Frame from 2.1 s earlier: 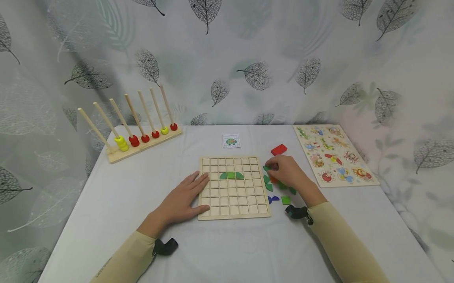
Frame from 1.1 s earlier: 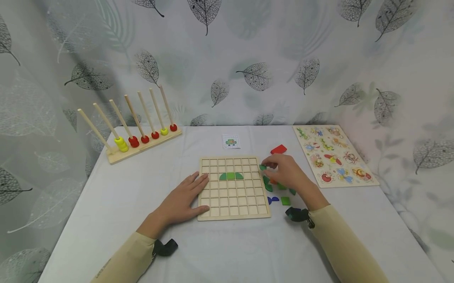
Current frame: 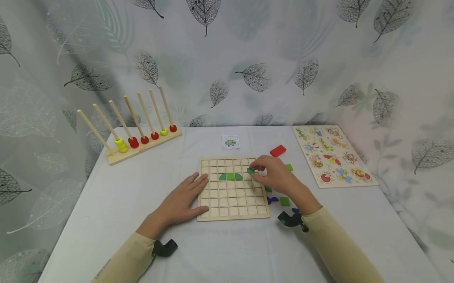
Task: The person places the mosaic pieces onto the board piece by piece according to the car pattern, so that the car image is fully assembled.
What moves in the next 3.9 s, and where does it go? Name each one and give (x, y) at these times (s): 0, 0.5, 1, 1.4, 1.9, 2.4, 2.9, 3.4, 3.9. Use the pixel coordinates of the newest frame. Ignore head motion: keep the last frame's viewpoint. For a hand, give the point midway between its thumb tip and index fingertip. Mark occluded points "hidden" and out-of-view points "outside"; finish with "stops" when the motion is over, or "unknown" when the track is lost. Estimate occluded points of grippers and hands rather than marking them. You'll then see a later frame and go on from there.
dark green quarter-circle mosaic piece: (250, 171) (243, 173) (236, 173) (230, 175) (222, 179) (216, 182) (215, 183) stops
right hand: (252, 174) (244, 176) (236, 175) (230, 178) (221, 181) (214, 183) stops

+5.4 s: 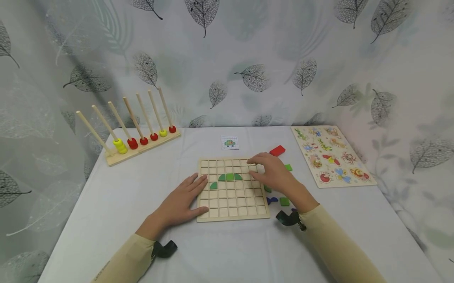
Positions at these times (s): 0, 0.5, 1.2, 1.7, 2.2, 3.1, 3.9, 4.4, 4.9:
light green square mosaic piece: (289, 167) (289, 167) (289, 167) (287, 167) (287, 167) (285, 165) (274, 163) (266, 164) (256, 166)
right hand: (250, 168) (268, 165) (290, 163) (290, 167) (290, 168) (287, 166) (276, 165) (268, 167) (258, 168)

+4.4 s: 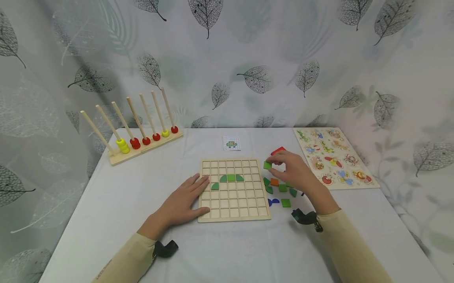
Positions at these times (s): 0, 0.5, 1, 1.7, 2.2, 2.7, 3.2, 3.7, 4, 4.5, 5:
light green square mosaic piece: (267, 165) (258, 167) (248, 170) (231, 177) (227, 182) (224, 185) stops
right hand: (269, 168) (259, 169) (250, 172) (233, 178) (228, 184) (225, 186) (225, 188) (225, 188) (225, 186) (232, 181) (242, 177)

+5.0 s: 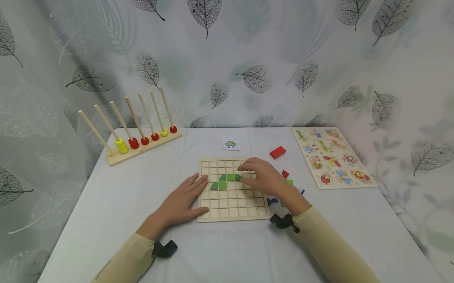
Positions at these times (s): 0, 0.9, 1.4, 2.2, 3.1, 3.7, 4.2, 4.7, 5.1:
orange square mosaic piece: (273, 181) (273, 181) (273, 181) (273, 181) (273, 181) (273, 178) (269, 173) (262, 172) (256, 172)
right hand: (241, 176) (260, 170) (271, 171) (275, 177) (274, 183) (274, 180) (270, 175) (263, 174) (257, 174)

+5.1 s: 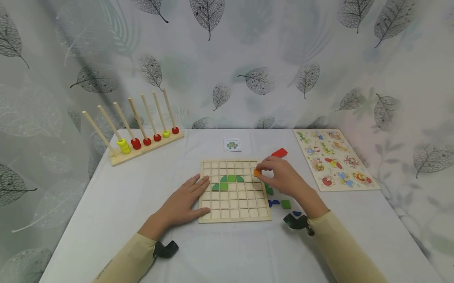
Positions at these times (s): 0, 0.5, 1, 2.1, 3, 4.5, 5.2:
orange square mosaic piece: (258, 173) (249, 174) (243, 177) (233, 184) stops
right hand: (259, 175) (250, 176) (243, 178) (234, 187) (234, 188) (278, 169) (289, 177)

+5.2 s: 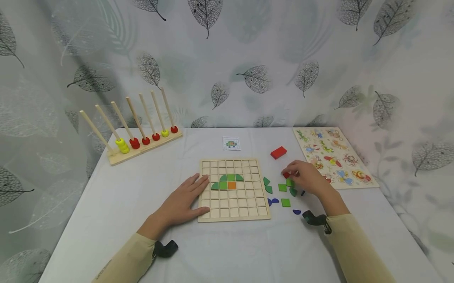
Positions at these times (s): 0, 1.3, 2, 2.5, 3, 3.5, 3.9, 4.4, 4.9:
red quarter-circle mosaic piece: (286, 175) (285, 172) (278, 169) (271, 170) (264, 171) (255, 176) (249, 178) (243, 181) (240, 184)
right hand: (288, 175) (285, 173) (278, 172) (272, 173) (264, 174) (255, 178) (248, 181) (242, 184) (240, 187)

